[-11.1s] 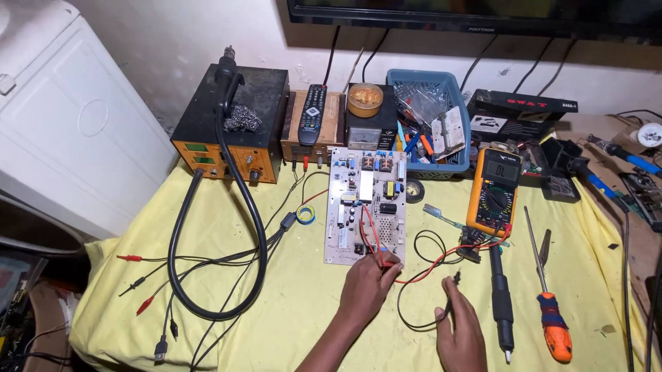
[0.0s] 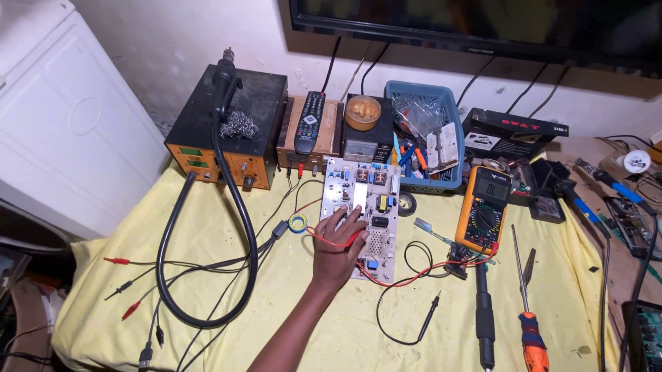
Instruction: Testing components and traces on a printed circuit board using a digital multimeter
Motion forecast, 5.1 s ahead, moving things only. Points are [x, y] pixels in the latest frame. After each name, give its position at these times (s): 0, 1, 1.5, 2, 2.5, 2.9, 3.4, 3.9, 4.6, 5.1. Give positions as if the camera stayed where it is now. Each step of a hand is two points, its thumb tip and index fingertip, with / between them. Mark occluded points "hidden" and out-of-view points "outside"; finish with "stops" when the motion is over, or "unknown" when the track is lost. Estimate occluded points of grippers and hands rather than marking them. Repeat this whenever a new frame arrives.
red multimeter probe: [350, 241] [338, 318] [338, 316] [340, 315] [338, 316] stops
black multimeter probe: [428, 318] [439, 311] [462, 292] [461, 288] [459, 292] stops
left hand: [369, 234]/[367, 226] [354, 315]/[355, 300] [355, 312]/[357, 299] [356, 310]/[361, 305] stops
right hand: [615, 350]/[621, 321] [404, 340]/[410, 322] [422, 323]/[426, 302] [428, 329]/[426, 307] [430, 331]/[421, 316] stops

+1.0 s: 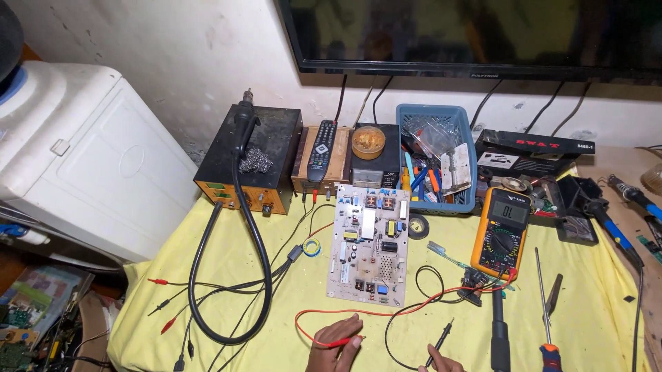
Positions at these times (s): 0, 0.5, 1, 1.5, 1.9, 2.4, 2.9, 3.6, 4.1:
black multimeter probe: [441, 340] [437, 332] [434, 329] [434, 331] [434, 332] [433, 333] stops
right hand: [421, 363]/[429, 344] [431, 350]/[436, 327] [436, 356]/[435, 333] [439, 358]/[431, 342] stops

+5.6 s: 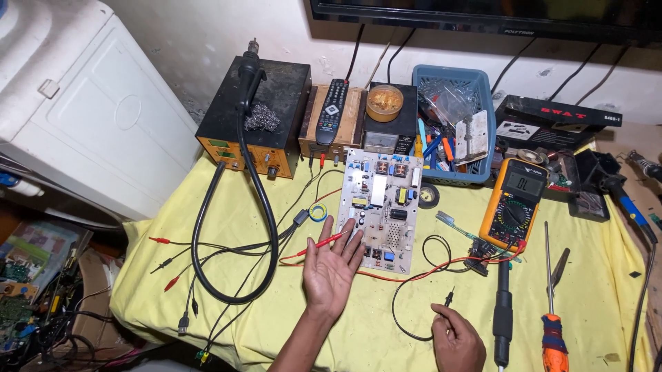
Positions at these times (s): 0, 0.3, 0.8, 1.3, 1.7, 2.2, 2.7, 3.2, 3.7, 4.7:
black multimeter probe: [446, 306] [446, 306] [447, 306] [447, 305] [429, 276] [437, 235] [450, 235] [451, 238] [452, 246] [456, 253]
left hand: [309, 239]/[330, 216] [308, 232]/[338, 216] [302, 236]/[337, 226] [321, 236]/[336, 224] [314, 234]/[341, 225] [340, 241]/[346, 235] [348, 246]/[352, 243] stops
right hand: [443, 321]/[433, 309] [442, 320]/[434, 308] [443, 321]/[434, 308] [442, 322]/[434, 311] [426, 287]/[422, 269] [443, 244]/[432, 238] [461, 246]/[450, 235] [467, 246]/[455, 231] [461, 247]/[449, 232] [453, 246]/[447, 235]

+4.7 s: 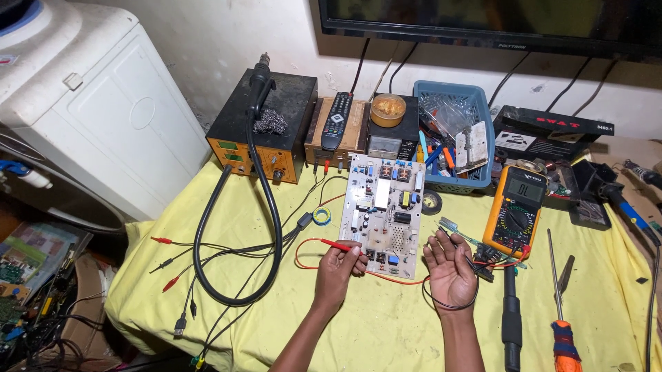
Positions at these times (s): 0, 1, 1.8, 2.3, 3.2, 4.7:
black multimeter probe: [463, 256] [459, 249] [459, 251] [459, 251] [455, 245] [454, 246]
right hand: [459, 249]/[453, 238] [454, 250]/[452, 237] [453, 250]/[451, 238] [454, 250]/[451, 237] [476, 247]/[452, 234] [470, 247]/[451, 236]

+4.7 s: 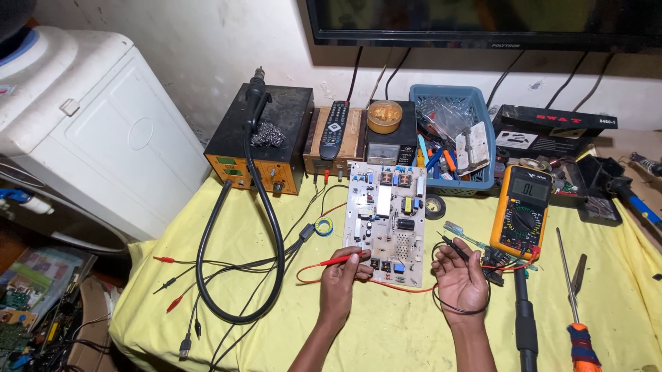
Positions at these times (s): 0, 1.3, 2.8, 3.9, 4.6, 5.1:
red multimeter probe: [341, 259] [335, 266] [333, 197] [336, 207] stops
black multimeter probe: [460, 252] [457, 252] [447, 256] [447, 255] [438, 248] [389, 205]
left hand: [355, 254]/[362, 251] [354, 256]/[357, 246] [339, 191]/[347, 181] [347, 200]/[355, 194] stops
right hand: [477, 252]/[456, 242] [470, 254]/[455, 242] [467, 255]/[443, 247] [466, 254]/[443, 246] [455, 249]/[439, 244] [384, 202]/[379, 202]

